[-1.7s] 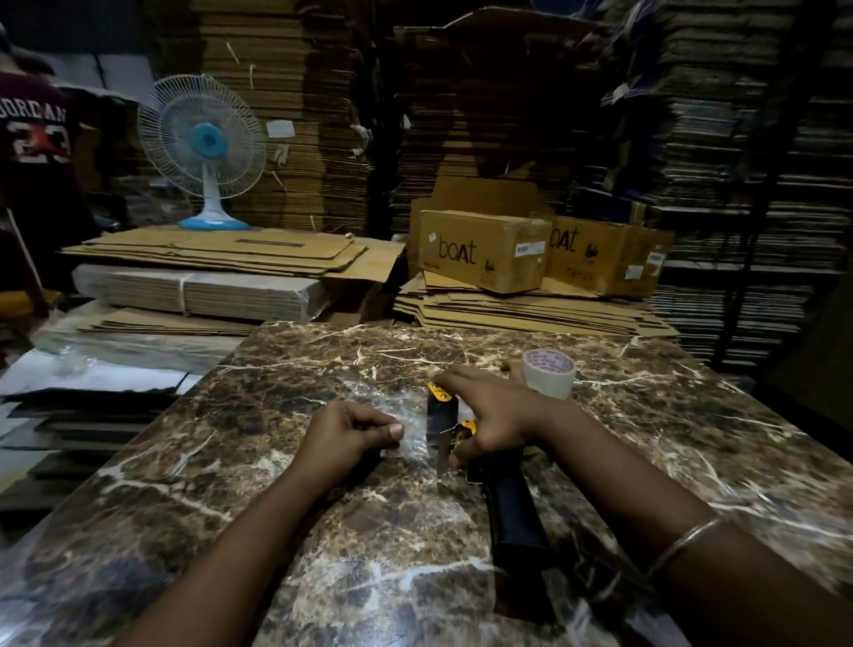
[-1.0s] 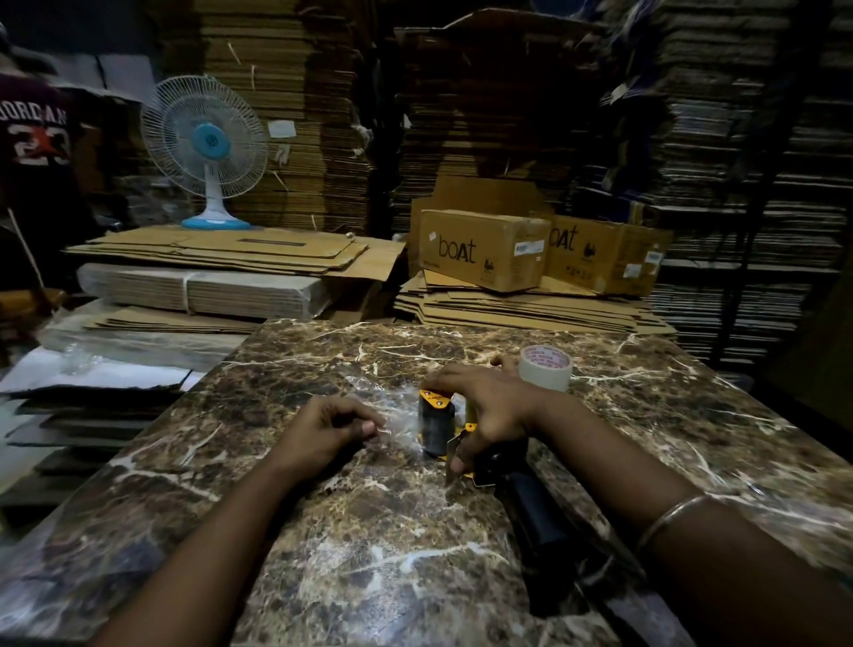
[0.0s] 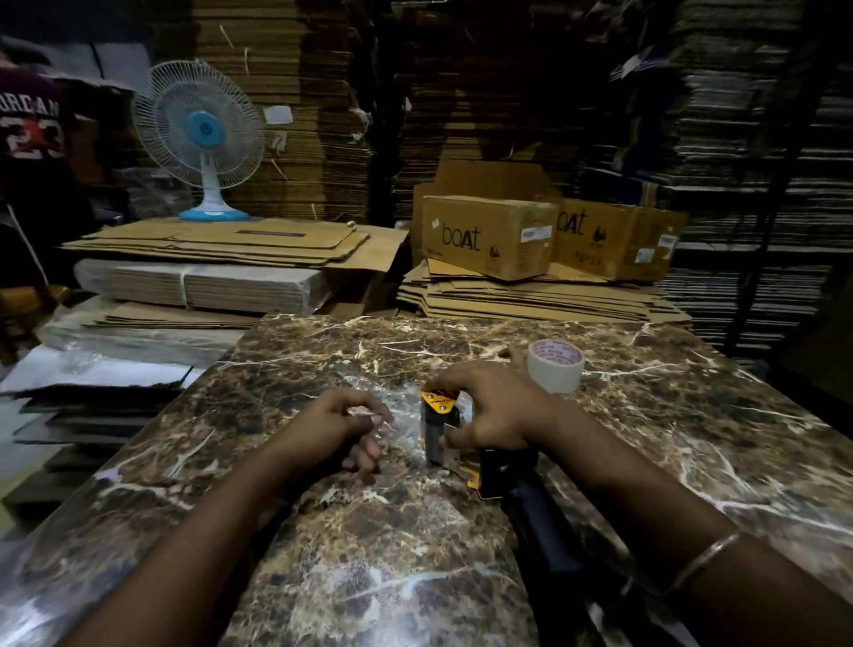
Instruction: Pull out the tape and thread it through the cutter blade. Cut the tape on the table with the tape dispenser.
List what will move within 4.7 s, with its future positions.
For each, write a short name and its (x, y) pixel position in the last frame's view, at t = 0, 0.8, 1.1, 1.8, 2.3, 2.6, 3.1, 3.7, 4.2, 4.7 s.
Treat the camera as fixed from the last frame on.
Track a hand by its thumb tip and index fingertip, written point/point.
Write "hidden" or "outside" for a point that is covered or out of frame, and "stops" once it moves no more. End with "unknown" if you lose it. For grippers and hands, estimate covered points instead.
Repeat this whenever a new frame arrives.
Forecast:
yellow and black tape dispenser with tape roll: (490, 464) (479, 439) (492, 440) (490, 424) (479, 381) (421, 368) (392, 404) (374, 390) (397, 405) (386, 388)
left hand: (378, 420)/(388, 425) (410, 410)/(395, 416) (406, 414)/(393, 409) (410, 401)/(397, 406) (404, 396)/(409, 384) (352, 388)/(359, 385) (322, 405)/(340, 402) (323, 400)/(321, 422) (333, 410)/(331, 409) (334, 420)/(330, 414)
right hand: (437, 435)/(424, 379) (442, 406)/(436, 380) (517, 414)/(516, 398) (508, 430)/(467, 466) (492, 387)/(477, 424) (434, 373)/(437, 405) (412, 406)/(404, 439) (397, 345)/(385, 434) (423, 356)/(432, 448) (407, 329)/(425, 448)

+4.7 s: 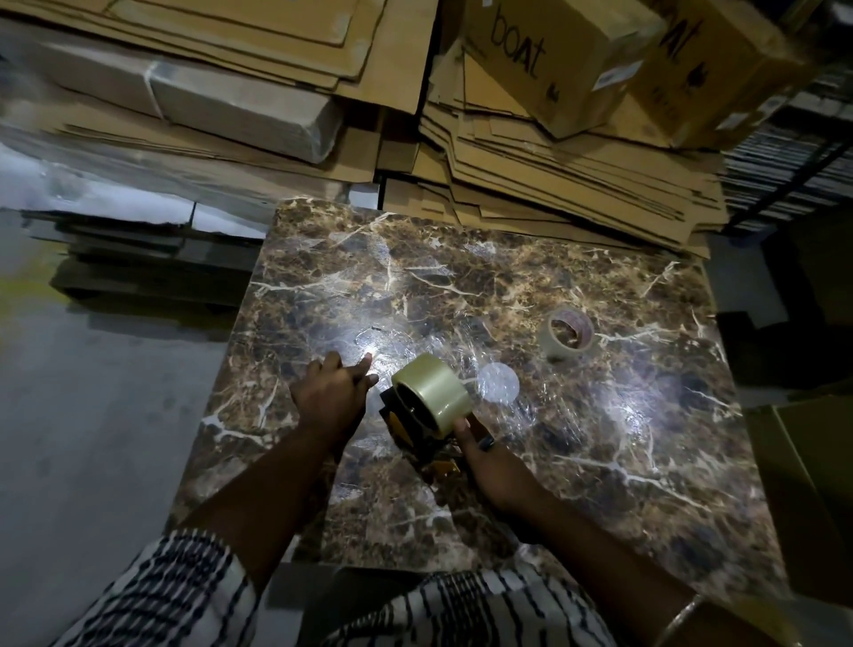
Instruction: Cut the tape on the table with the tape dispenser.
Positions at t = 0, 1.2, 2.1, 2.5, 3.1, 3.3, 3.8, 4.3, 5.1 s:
yellow and black tape dispenser with tape roll: (429, 427) (414, 432) (466, 444) (513, 461) (569, 453) (581, 449) (569, 446) (600, 440) (598, 438)
left hand: (374, 380)/(369, 364) (383, 410)/(388, 405) (383, 403)/(394, 390) (381, 402)/(390, 387) (395, 423)/(391, 393) (418, 433)/(394, 411) (584, 477)/(560, 452) (547, 458)/(549, 459) (506, 440)/(504, 439)
right hand: (456, 414)/(451, 453) (439, 429)/(446, 456) (494, 452)/(499, 465) (547, 453)/(507, 492) (594, 441)/(569, 506) (607, 438)/(563, 502) (596, 440)/(552, 470) (611, 447)/(591, 489) (614, 442)/(604, 490)

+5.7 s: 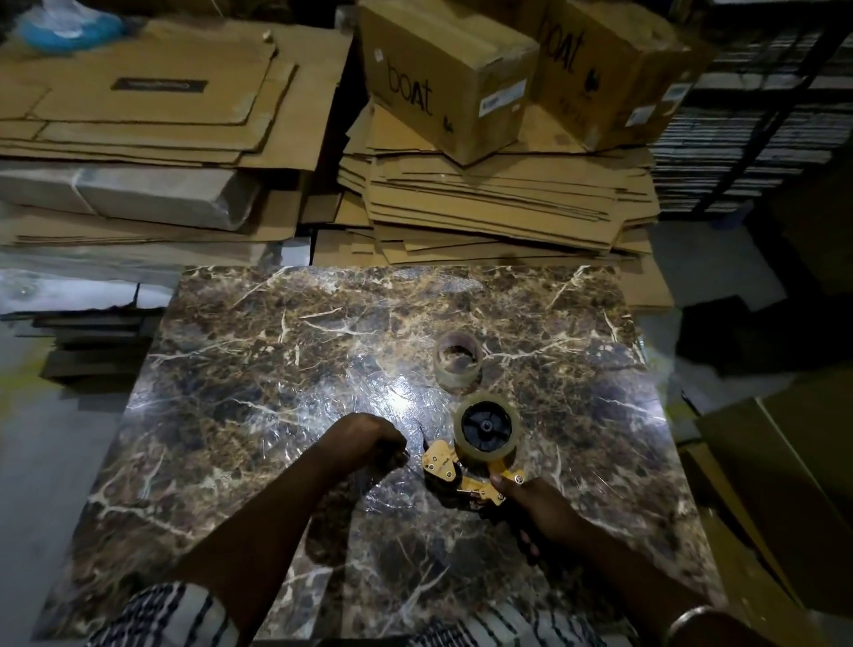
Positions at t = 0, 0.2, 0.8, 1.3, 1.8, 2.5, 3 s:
left hand: (389, 455)/(400, 448) (392, 458)/(398, 452) (402, 428)/(393, 427) (420, 453)/(403, 456) (408, 460)/(409, 466) (425, 451)/(424, 452) (415, 440)/(403, 442)
right hand: (493, 473)/(495, 526) (492, 474)/(496, 529) (492, 473)/(495, 525) (493, 475)/(503, 528) (493, 476)/(504, 529) (502, 477)/(520, 532) (495, 475)/(530, 492)

